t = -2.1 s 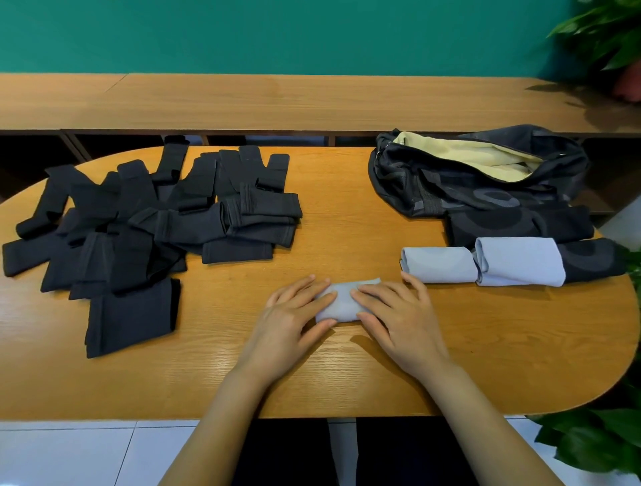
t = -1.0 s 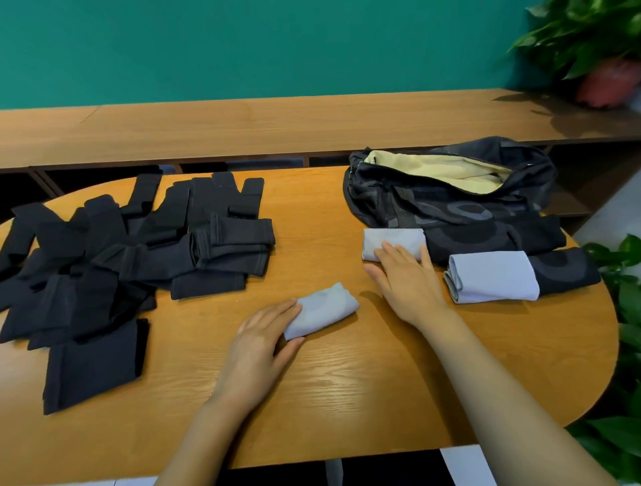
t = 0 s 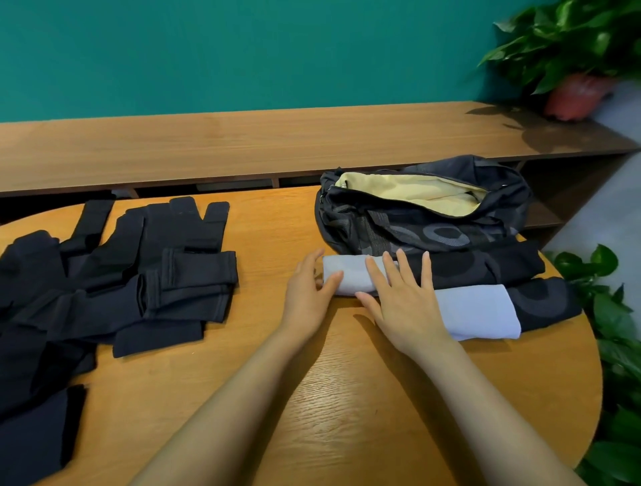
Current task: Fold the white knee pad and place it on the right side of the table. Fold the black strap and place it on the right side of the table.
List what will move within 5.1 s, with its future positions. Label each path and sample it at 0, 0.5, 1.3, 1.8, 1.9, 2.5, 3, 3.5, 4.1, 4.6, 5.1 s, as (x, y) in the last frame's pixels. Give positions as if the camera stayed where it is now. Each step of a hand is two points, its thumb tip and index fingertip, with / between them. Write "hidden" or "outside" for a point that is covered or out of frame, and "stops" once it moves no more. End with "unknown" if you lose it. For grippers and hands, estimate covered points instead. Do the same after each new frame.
folded white knee pad: (353, 273) (360, 265) (367, 270) stops
black wrap strap: (199, 269) (199, 269) (199, 269) (199, 269) (199, 269) (199, 269) (198, 268) (266, 321) (279, 375) (283, 389) (275, 380)
left hand: (340, 270)/(324, 245) (347, 266)/(334, 235) (355, 274)/(348, 252) (342, 279)/(341, 263) (348, 279)/(347, 265) (187, 331)/(191, 308) (171, 332)/(170, 309) (186, 326)/(169, 307) (261, 402)/(271, 369) (243, 414)/(247, 381) (237, 389)/(214, 348)
right hand: (357, 288)/(370, 259) (364, 287)/(374, 258) (371, 286)/(370, 251) (367, 300)/(377, 285) (369, 299)/(379, 288) (248, 343)/(252, 307) (202, 304)/(205, 280) (273, 374)/(291, 343) (295, 422)/(296, 383) (317, 396)/(307, 372) (298, 370)/(301, 330)

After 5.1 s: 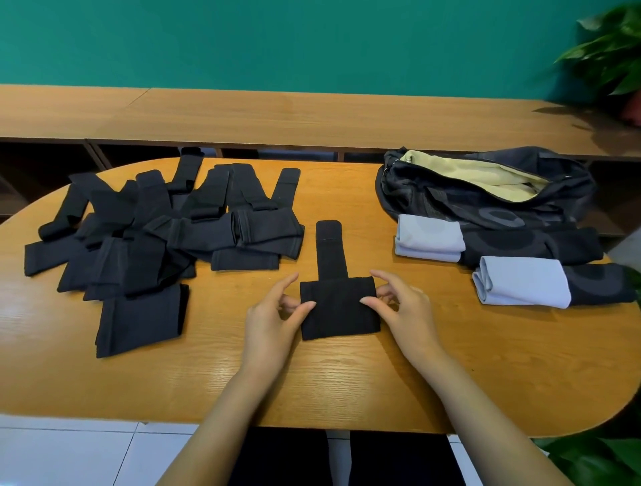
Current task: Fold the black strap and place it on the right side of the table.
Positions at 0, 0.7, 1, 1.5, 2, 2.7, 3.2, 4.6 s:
black wrap strap: (340, 306) (337, 311) (338, 316) (339, 319) (341, 316) (338, 295) (334, 299) (341, 308)
left hand: (311, 304)/(297, 268) (335, 342)/(328, 290) (334, 343)/(332, 295) (334, 349)/(334, 300) (327, 326)/(333, 305) (313, 296)/(297, 255) (334, 310)/(324, 268) (309, 310)/(323, 290)
right hand: (361, 299)/(367, 267) (349, 318)/(335, 290) (350, 334)/(337, 299) (353, 336)/(339, 308) (362, 325)/(349, 304) (361, 296)/(369, 265) (348, 297)/(341, 268) (371, 322)/(359, 300)

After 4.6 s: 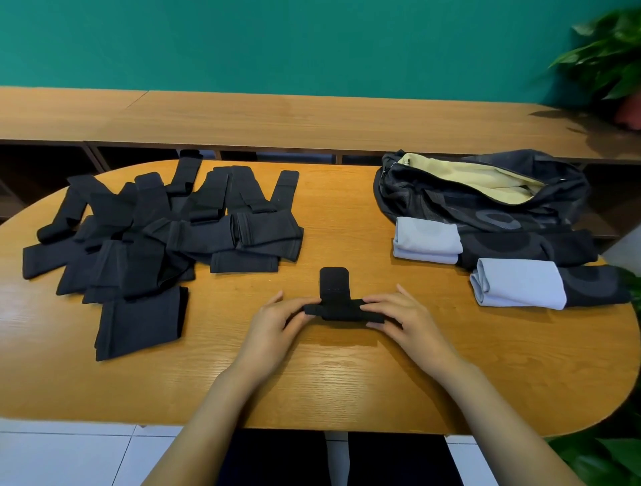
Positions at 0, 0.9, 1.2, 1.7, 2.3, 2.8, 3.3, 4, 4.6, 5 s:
black wrap strap: (340, 310) (333, 290) (347, 290) (441, 283) stops
black wrap strap: (266, 227) (266, 227) (266, 227) (266, 227) (266, 227) (267, 226) (322, 267) (338, 317) (329, 319) (329, 322)
black wrap strap: (277, 250) (277, 250) (277, 250) (277, 250) (277, 250) (277, 250) (277, 250) (277, 250) (272, 236) (276, 238)
left hand: (309, 312)/(322, 292) (314, 297)/(318, 281) (312, 294)/(315, 273) (307, 291)/(307, 272) (270, 273)/(267, 252) (265, 273)/(256, 255) (267, 271)/(258, 255) (319, 332)/(325, 313) (301, 248)/(298, 227) (303, 251)/(302, 233)
right hand: (370, 324)/(358, 302) (342, 292)/(339, 275) (338, 305)/(343, 294) (420, 293)/(438, 281) (312, 273)/(315, 253) (271, 259)/(280, 235) (331, 303)/(344, 282) (359, 337)/(351, 341) (305, 271)/(319, 250) (312, 290)/(331, 264)

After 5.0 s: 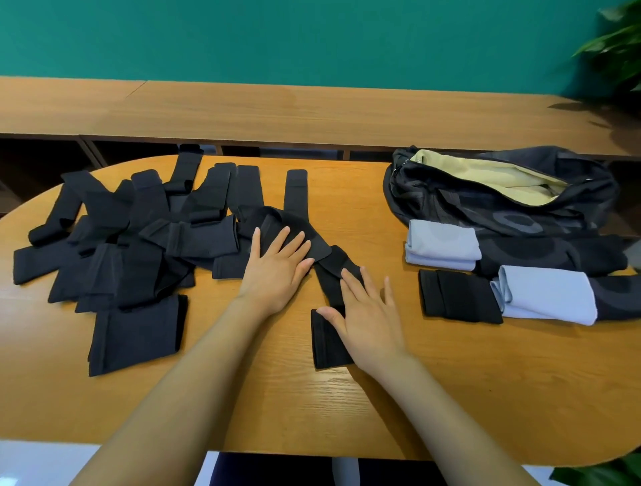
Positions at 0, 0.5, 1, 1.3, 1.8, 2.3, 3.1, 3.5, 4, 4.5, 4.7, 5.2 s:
black wrap strap: (339, 337) (337, 349) (341, 343) (340, 343) (339, 343) (341, 341) (344, 349) (345, 341) (342, 340) (353, 356) (355, 355) (353, 350)
black wrap strap: (280, 243) (284, 243) (284, 242) (288, 242) (290, 241) (293, 242) (294, 242) (300, 246) (289, 244) stops
left hand: (310, 257)/(308, 236) (313, 258)/(309, 234) (309, 254)/(311, 246) (309, 240)/(310, 245) (312, 236)/(310, 243) (322, 242)/(319, 244) (315, 227)/(320, 223) (299, 218)/(304, 167) (329, 306)/(341, 285) (333, 335)/(345, 310) (332, 334)/(343, 308) (335, 339)/(340, 300)
right hand: (321, 303)/(340, 271) (329, 314)/(342, 282) (311, 287)/(326, 265) (312, 295)/(330, 266) (319, 296)/(333, 265) (315, 283)/(328, 256) (319, 295)/(329, 267) (325, 287)/(331, 258) (350, 318)/(351, 296) (356, 304)/(367, 267) (351, 288)/(357, 242) (351, 309)/(351, 277)

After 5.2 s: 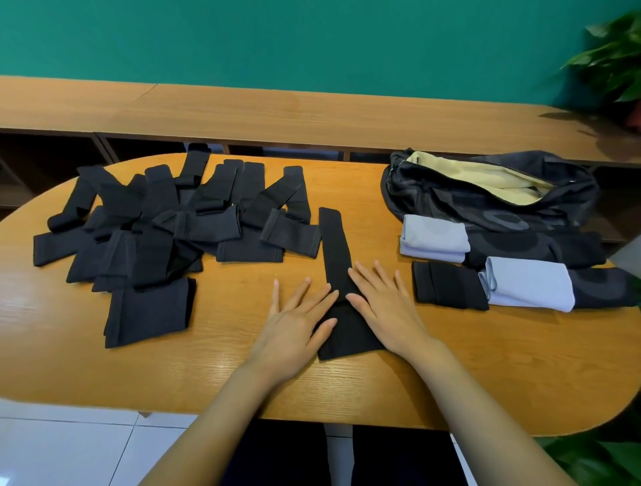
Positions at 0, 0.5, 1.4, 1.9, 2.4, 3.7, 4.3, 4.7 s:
black wrap strap: (350, 329) (354, 327) (358, 322) (355, 313) (345, 296) (356, 325) (354, 329) (354, 321)
left hand: (333, 317)/(338, 285) (349, 357)/(345, 316) (343, 346)/(340, 317) (334, 315)/(330, 294) (323, 284)/(310, 256) (351, 338)/(349, 295) (346, 351)/(347, 313) (345, 336)/(347, 318)
right hand: (348, 293)/(348, 265) (361, 357)/(355, 309) (382, 327)/(371, 314) (379, 316)/(379, 303) (364, 283)/(373, 260) (363, 347)/(360, 302) (361, 352)/(353, 314) (367, 333)/(359, 322)

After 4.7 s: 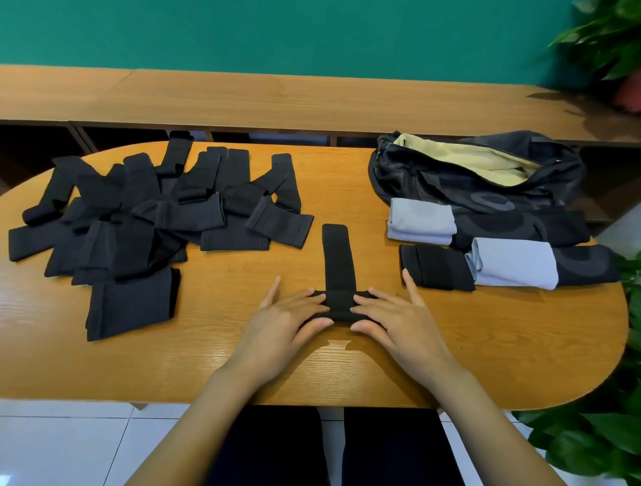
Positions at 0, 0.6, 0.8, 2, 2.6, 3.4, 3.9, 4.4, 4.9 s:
black wrap strap: (340, 306) (337, 281) (338, 272) (336, 311) (336, 305) (337, 275) (334, 277) (334, 285) (338, 282)
left hand: (331, 320)/(334, 303) (329, 269)/(323, 256) (325, 259)/(316, 232) (337, 331)/(330, 284) (332, 317)/(336, 294) (327, 277)/(322, 244) (323, 270)/(321, 243) (335, 304)/(330, 268) (335, 295)/(330, 266)
right hand: (352, 316)/(346, 307) (355, 267)/(355, 257) (351, 256)/(354, 241) (336, 334)/(334, 295) (344, 321)/(338, 295) (350, 272)/(355, 246) (345, 266)/(345, 248) (337, 303)/(340, 267) (349, 302)/(343, 276)

